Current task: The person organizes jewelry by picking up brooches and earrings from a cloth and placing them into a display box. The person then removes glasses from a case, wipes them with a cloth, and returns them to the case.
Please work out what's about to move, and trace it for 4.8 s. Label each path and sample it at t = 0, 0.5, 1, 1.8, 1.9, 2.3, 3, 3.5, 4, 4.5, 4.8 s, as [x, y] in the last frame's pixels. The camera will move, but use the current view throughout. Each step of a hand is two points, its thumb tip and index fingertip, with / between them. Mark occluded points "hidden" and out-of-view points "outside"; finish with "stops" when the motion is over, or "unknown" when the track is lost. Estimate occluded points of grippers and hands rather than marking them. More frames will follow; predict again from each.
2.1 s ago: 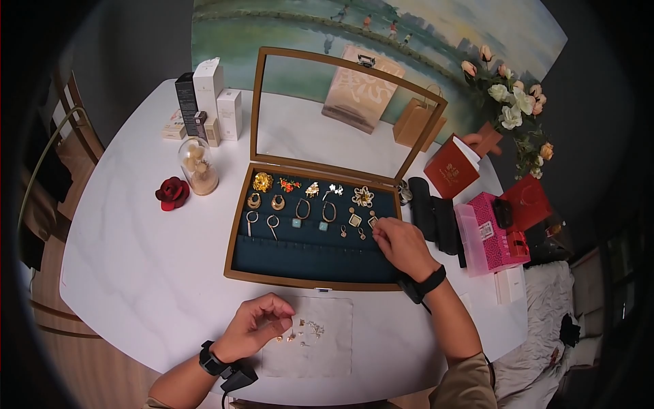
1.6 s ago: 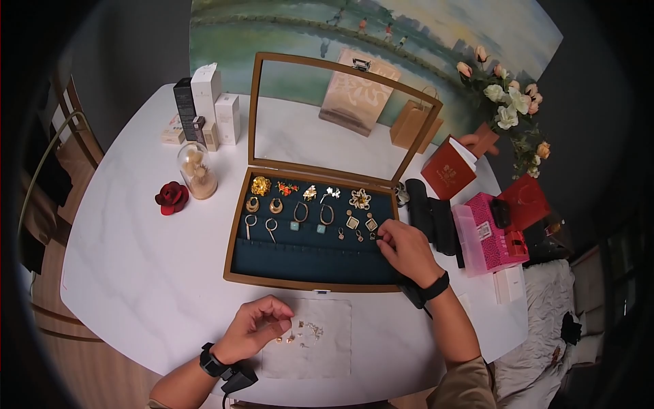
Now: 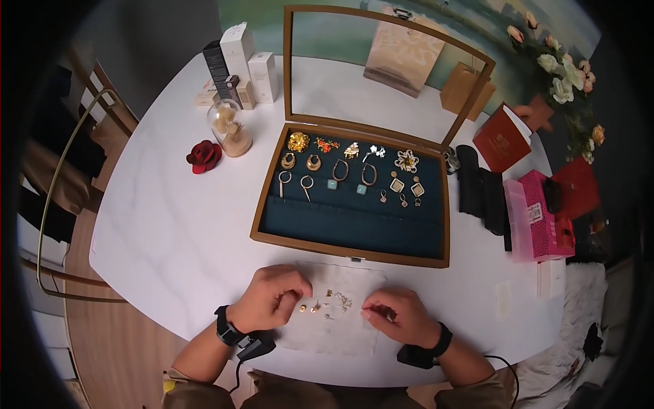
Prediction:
gold-backed pearl stud earring: [314, 309] [314, 309] [314, 309] [314, 309] [314, 309] [314, 309] [308, 303] [310, 330] stops
left hand: [289, 298]/[306, 292] [313, 317]/[315, 306] [313, 310]/[314, 304] [290, 300]/[301, 291] [292, 306]/[300, 294] [299, 309]/[298, 301] [303, 301]/[303, 298] [313, 310]/[310, 296] [304, 311]/[309, 292] [304, 312]/[311, 291] [309, 339]/[319, 280]
right hand: [366, 314]/[368, 311] [363, 311]/[365, 308] [363, 312]/[365, 307] [364, 311]/[366, 307] [364, 312]/[367, 308] [363, 311]/[366, 307] [364, 311]/[365, 307] [357, 318]/[359, 304] [329, 299]/[334, 291] [343, 296]/[346, 294] [359, 307]/[359, 301]

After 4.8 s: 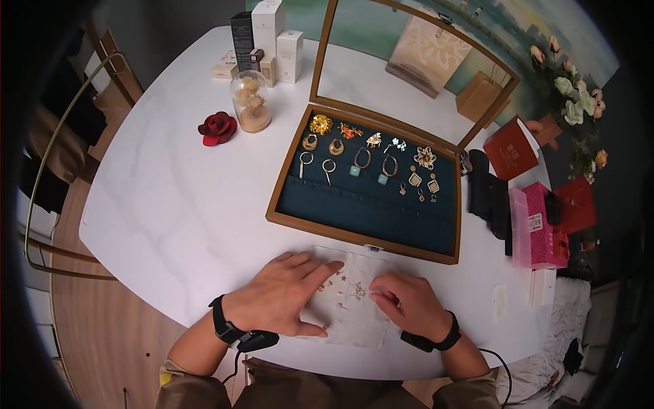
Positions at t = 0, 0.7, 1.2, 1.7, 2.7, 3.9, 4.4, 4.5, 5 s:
gold-backed pearl stud earring: hidden hidden hidden hidden [343, 307] [383, 286] [467, 215] [465, 215] [461, 215]
left hand: [323, 328]/[339, 267] [329, 313]/[343, 259] [310, 284]/[327, 264] [307, 287]/[316, 280] [334, 308]/[340, 306] [339, 309]/[342, 309] [320, 301]/[326, 296] [313, 296]/[327, 291] [328, 290]/[332, 285]
right hand: [375, 298]/[376, 291] [368, 304]/[366, 297] [369, 301]/[367, 295] [369, 299]/[368, 294] [361, 315]/[362, 302] [391, 285]/[392, 279] [472, 217]/[474, 214] stops

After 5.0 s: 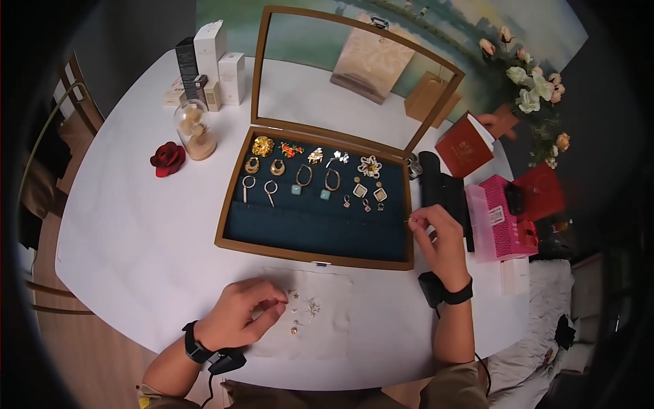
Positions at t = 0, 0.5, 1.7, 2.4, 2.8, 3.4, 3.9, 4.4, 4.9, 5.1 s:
gold-backed pearl stud earring: [408, 221] [399, 206] [393, 210] stops
gold-backed pearl stud earring: [294, 330] [294, 330] [294, 330] [294, 330] [294, 329] [294, 327] [296, 330] [380, 259] [405, 207] [403, 209]
left hand: [279, 309]/[282, 304] [281, 307]/[283, 303] [262, 308]/[281, 301] [282, 328]/[276, 315] [294, 335]/[286, 332] [284, 317]/[291, 329] [286, 324]/[291, 333] [281, 314]/[280, 325] [277, 298]/[261, 322] [275, 296]/[259, 322]
right hand: [415, 223]/[415, 218] [404, 207]/[406, 203] [358, 288]/[355, 279] [317, 329]/[319, 325] [316, 328]/[318, 323] [299, 338]/[292, 321] [301, 334]/[298, 328] [384, 259]/[385, 254] [409, 212]/[411, 209] [407, 212]/[409, 210]

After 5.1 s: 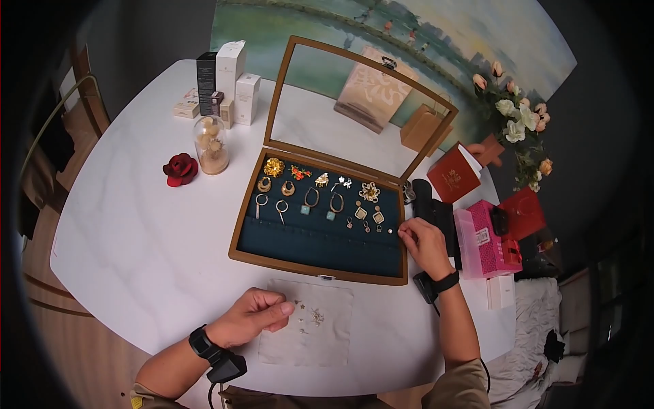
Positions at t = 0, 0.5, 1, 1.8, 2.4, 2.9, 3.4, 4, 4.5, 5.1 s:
small silver stud earring: [302, 330] [302, 330] [302, 330] [302, 330] [309, 324] [315, 318] [287, 243] [247, 219] [249, 217] [250, 223]
left hand: [290, 303]/[273, 327] [287, 302]/[285, 319] [270, 307]/[278, 302] [289, 330]/[294, 303] [305, 340]/[308, 326] [295, 334]/[298, 326] [306, 335]/[303, 324] [311, 337]/[307, 324] stops
right hand: [403, 233]/[404, 231] [399, 234]/[400, 233] [346, 323]/[346, 310] [344, 351]/[341, 308] [333, 331]/[325, 324] [329, 329]/[323, 326] [292, 248]/[290, 242] [250, 220]/[249, 216] [252, 218]/[251, 214] [254, 225]/[253, 219]

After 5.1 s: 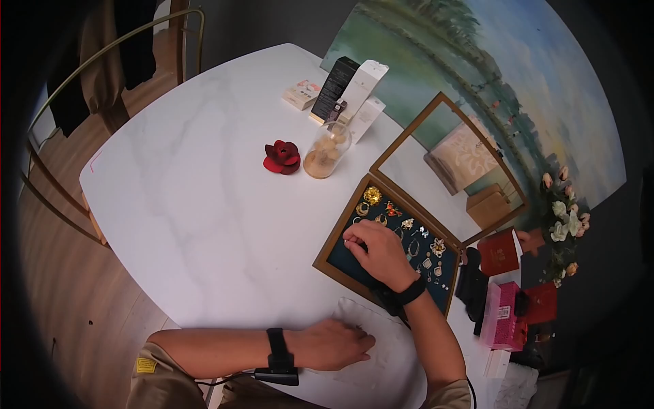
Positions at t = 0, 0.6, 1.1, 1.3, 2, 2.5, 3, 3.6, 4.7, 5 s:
small silver stud earring: hidden [367, 299] [365, 298] [367, 298] [363, 245] [353, 243] stops
left hand: [366, 360]/[358, 345] [366, 292]/[370, 307] [363, 291]/[366, 307] [363, 291]/[366, 308] [351, 321]/[373, 308] [356, 331]/[372, 325] [357, 328]/[369, 325] [357, 332]/[363, 325] [355, 330]/[354, 327] [352, 324]/[353, 320]
right hand: [350, 244]/[351, 239] [384, 294]/[382, 282] [369, 301]/[375, 297] [370, 303]/[376, 299] [367, 250]/[369, 246] [357, 245]/[360, 243] [363, 252]/[364, 243] [385, 341]/[385, 334] [376, 341]/[380, 337] [378, 338]/[381, 337]

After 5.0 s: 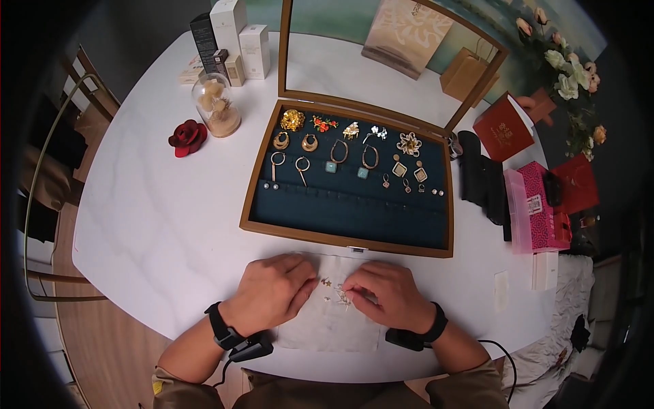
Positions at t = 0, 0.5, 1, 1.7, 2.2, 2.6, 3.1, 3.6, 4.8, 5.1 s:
pink heart stud earring: [323, 280] [323, 280] [321, 280] [318, 280] [316, 276] [313, 279] [288, 196] [278, 189] stops
right hand: [353, 292]/[354, 290] [353, 292]/[352, 286] [320, 286]/[326, 280] [321, 280]/[322, 279] [324, 280]/[322, 276] [318, 283]/[319, 275] [297, 199]/[302, 194] [286, 187]/[289, 184] [328, 280]/[322, 268] [317, 296]/[323, 285]

